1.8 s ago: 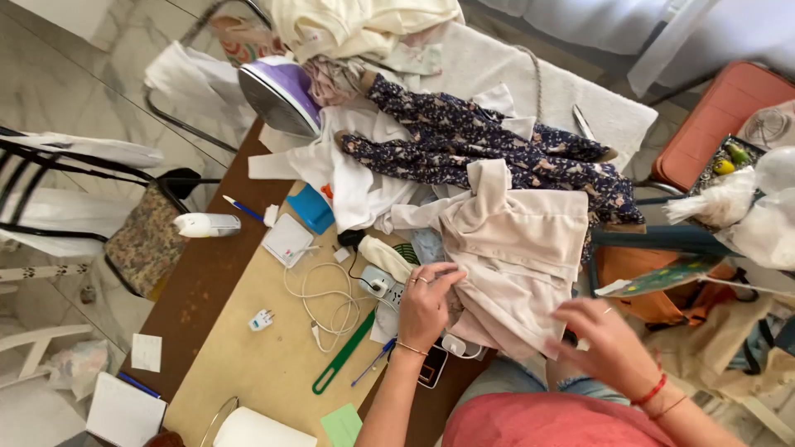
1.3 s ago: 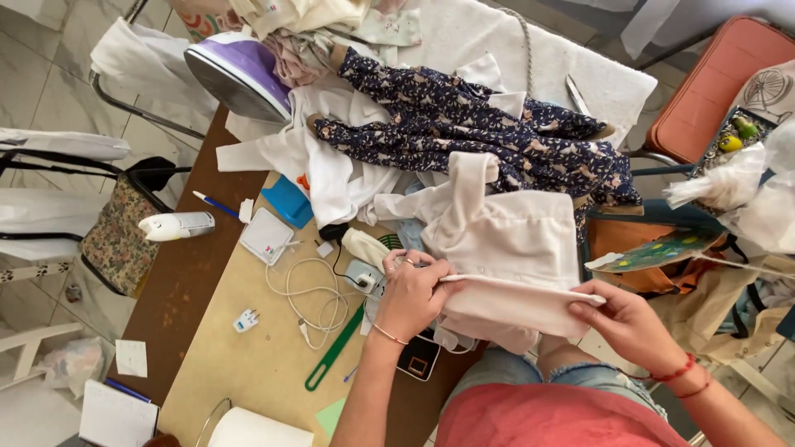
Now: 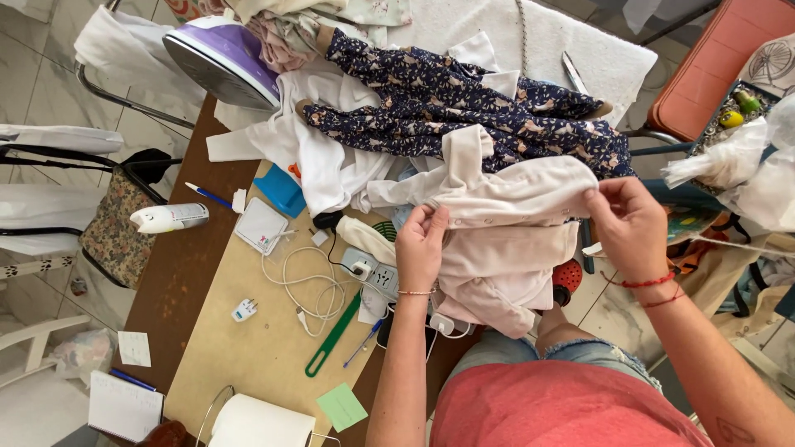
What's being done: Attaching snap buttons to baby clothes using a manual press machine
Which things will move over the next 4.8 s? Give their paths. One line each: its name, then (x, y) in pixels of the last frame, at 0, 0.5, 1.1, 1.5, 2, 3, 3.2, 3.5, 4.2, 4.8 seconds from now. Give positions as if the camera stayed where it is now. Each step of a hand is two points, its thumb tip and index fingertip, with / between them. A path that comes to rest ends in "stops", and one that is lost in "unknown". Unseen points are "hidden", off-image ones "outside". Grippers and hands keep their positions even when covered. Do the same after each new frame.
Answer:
pale pink baby cardigan with snaps: (503, 223) (500, 230) (506, 237) (501, 248) (501, 243) (501, 244) (500, 244) (501, 244) (504, 241) (502, 229)
left hand: (446, 208)/(448, 217) (419, 228)/(423, 219) (464, 311)/(460, 298) (450, 270)/(441, 268) (461, 265)/(445, 267) (454, 245)/(439, 255) (464, 247)/(436, 249) (457, 248)/(437, 254) (455, 246)/(441, 250) (456, 253)/(449, 255)
right hand: (588, 192)/(592, 196) (569, 224)/(570, 216) (585, 250)/(588, 246) (566, 263)/(565, 257) (571, 258)/(572, 248) (570, 233)/(575, 223) (561, 241)/(566, 229) (563, 230)/(564, 234) (566, 229)/(571, 223) (467, 263)/(460, 256)

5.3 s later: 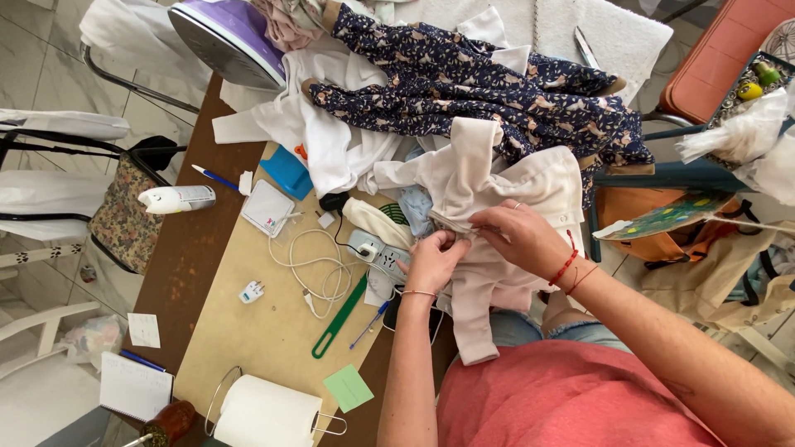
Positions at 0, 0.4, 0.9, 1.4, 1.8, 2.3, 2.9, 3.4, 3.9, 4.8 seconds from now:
pale pink baby cardigan with snaps: (503, 199) (505, 197) (694, 291) outside (794, 301) (782, 282) outside outside outside outside
left hand: (475, 242)/(466, 241) (476, 239)/(466, 244) outside/(783, 379) outside outside outside outside outside (778, 368)/(705, 348) outside
right hand: (480, 231)/(474, 224) (479, 230)/(475, 224) (792, 416)/(746, 379) outside outside outside outside outside outside outside

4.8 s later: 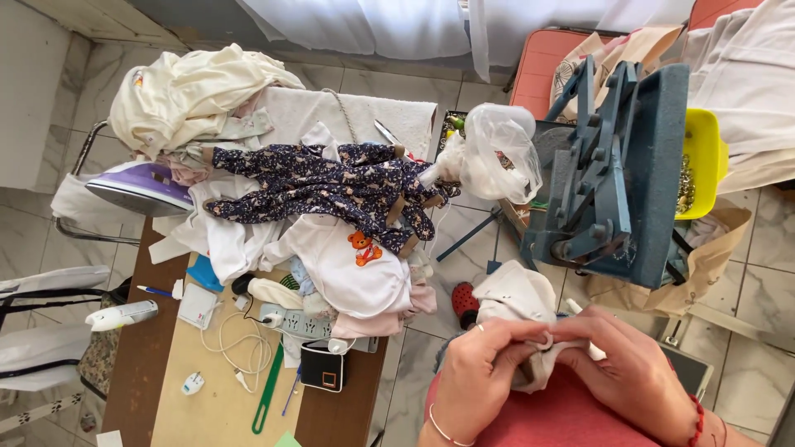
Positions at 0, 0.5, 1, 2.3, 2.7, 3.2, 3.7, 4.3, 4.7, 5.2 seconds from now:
pale pink baby cardigan with snaps: (519, 313) (521, 304) (528, 296) (493, 290) (502, 310) (495, 303) (495, 282) (496, 287) (497, 288) (483, 289)
left hand: (531, 344)/(546, 327) (527, 339)/(521, 351) (557, 360)/(528, 349) (481, 322)/(473, 336) (490, 320)/(479, 339) (486, 316)/(473, 315) (500, 316)/(486, 320) (500, 318)/(492, 326) (491, 311)/(481, 329) (473, 311)/(468, 329)
right hand: (566, 346)/(554, 330) (559, 341)/(538, 337) (569, 320)/(548, 323) (627, 208)/(631, 210) (588, 242)/(591, 238) (646, 195)/(633, 181) (652, 177)/(651, 177) (655, 188)/(647, 176) (590, 250)/(589, 247) (578, 274)/(569, 266)

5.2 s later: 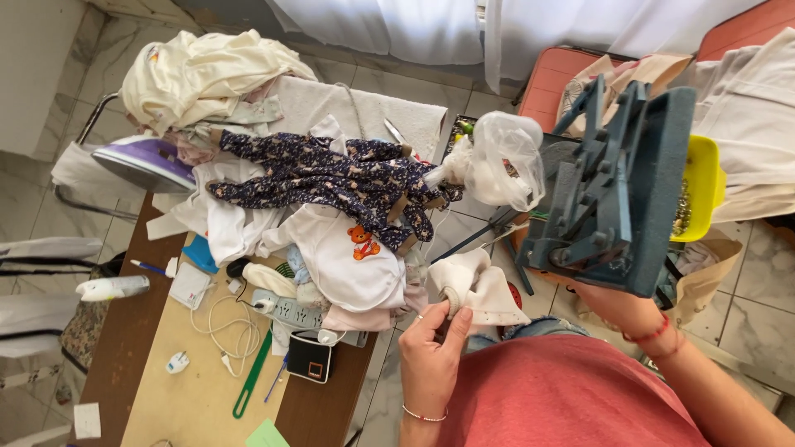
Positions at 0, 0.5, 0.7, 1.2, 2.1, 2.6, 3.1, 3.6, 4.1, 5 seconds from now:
pale pink baby cardigan with snaps: (478, 289) (395, 311) (351, 287) (337, 265) (344, 262) (344, 256) (354, 266) (349, 269) (342, 267) (354, 268)
left hand: (467, 310)/(460, 327) (355, 336)/(344, 320) (292, 303)/(291, 298) (307, 284)/(307, 281) (360, 296)/(338, 293) (337, 301)/(339, 298) (340, 307)/(336, 316) (309, 284)/(303, 283) (289, 242)/(279, 244) (320, 278)/(313, 287)
right hand: (570, 285)/(561, 276) (440, 296)/(442, 301) (387, 253)/(390, 244) (358, 227)/(359, 223) (382, 257)/(397, 258) (403, 269)/(409, 260) (422, 280)/(428, 272) (389, 250)/(396, 238) (362, 213)/(370, 204) (399, 250)/(400, 237)

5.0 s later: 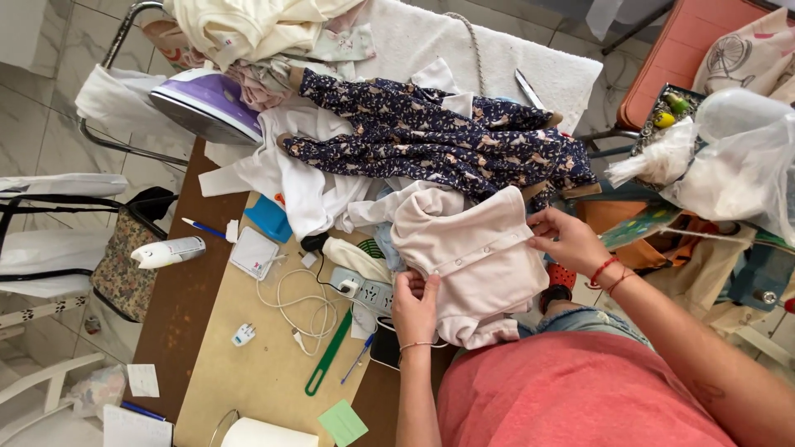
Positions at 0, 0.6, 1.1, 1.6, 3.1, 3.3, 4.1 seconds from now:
pale pink baby cardigan with snaps: (472, 258) (470, 257) (455, 238) (448, 235) (693, 293) (662, 267) (638, 248)
left hand: (436, 270)/(420, 276) (433, 273)/(420, 276) (516, 257)/(509, 245) (512, 244)/(506, 233) outside (794, 308)/(774, 312) (767, 293)/(746, 296)
right hand: (528, 241)/(526, 224) (520, 228)/(527, 217) (524, 247)/(528, 214) (520, 240)/(523, 215) outside outside/(771, 288) (786, 315)/(763, 282)

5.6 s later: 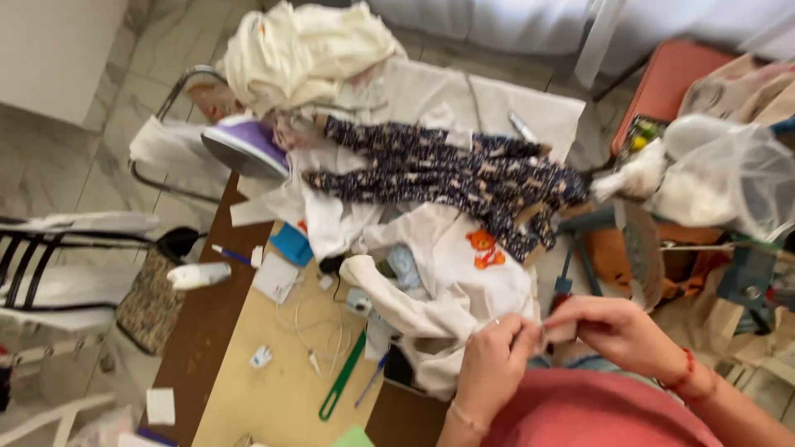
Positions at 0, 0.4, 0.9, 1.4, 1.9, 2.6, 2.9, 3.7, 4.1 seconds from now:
pale pink baby cardigan with snaps: (441, 329) (442, 322) (468, 342) (489, 326) (596, 325) (787, 395) (775, 398) (740, 351) (745, 344)
left hand: (535, 330)/(529, 343) (479, 317)/(483, 322) (440, 322)/(442, 312) (489, 315)/(489, 310) (591, 347)/(606, 330) (652, 360)/(622, 334) (697, 359)/(677, 363) (687, 350)/(686, 353) (698, 344)/(693, 352)
right hand: (568, 329)/(548, 331) (536, 335)/(517, 337) (525, 363)/(515, 378) (517, 328)/(513, 331) (601, 344)/(606, 312) outside outside outside outside

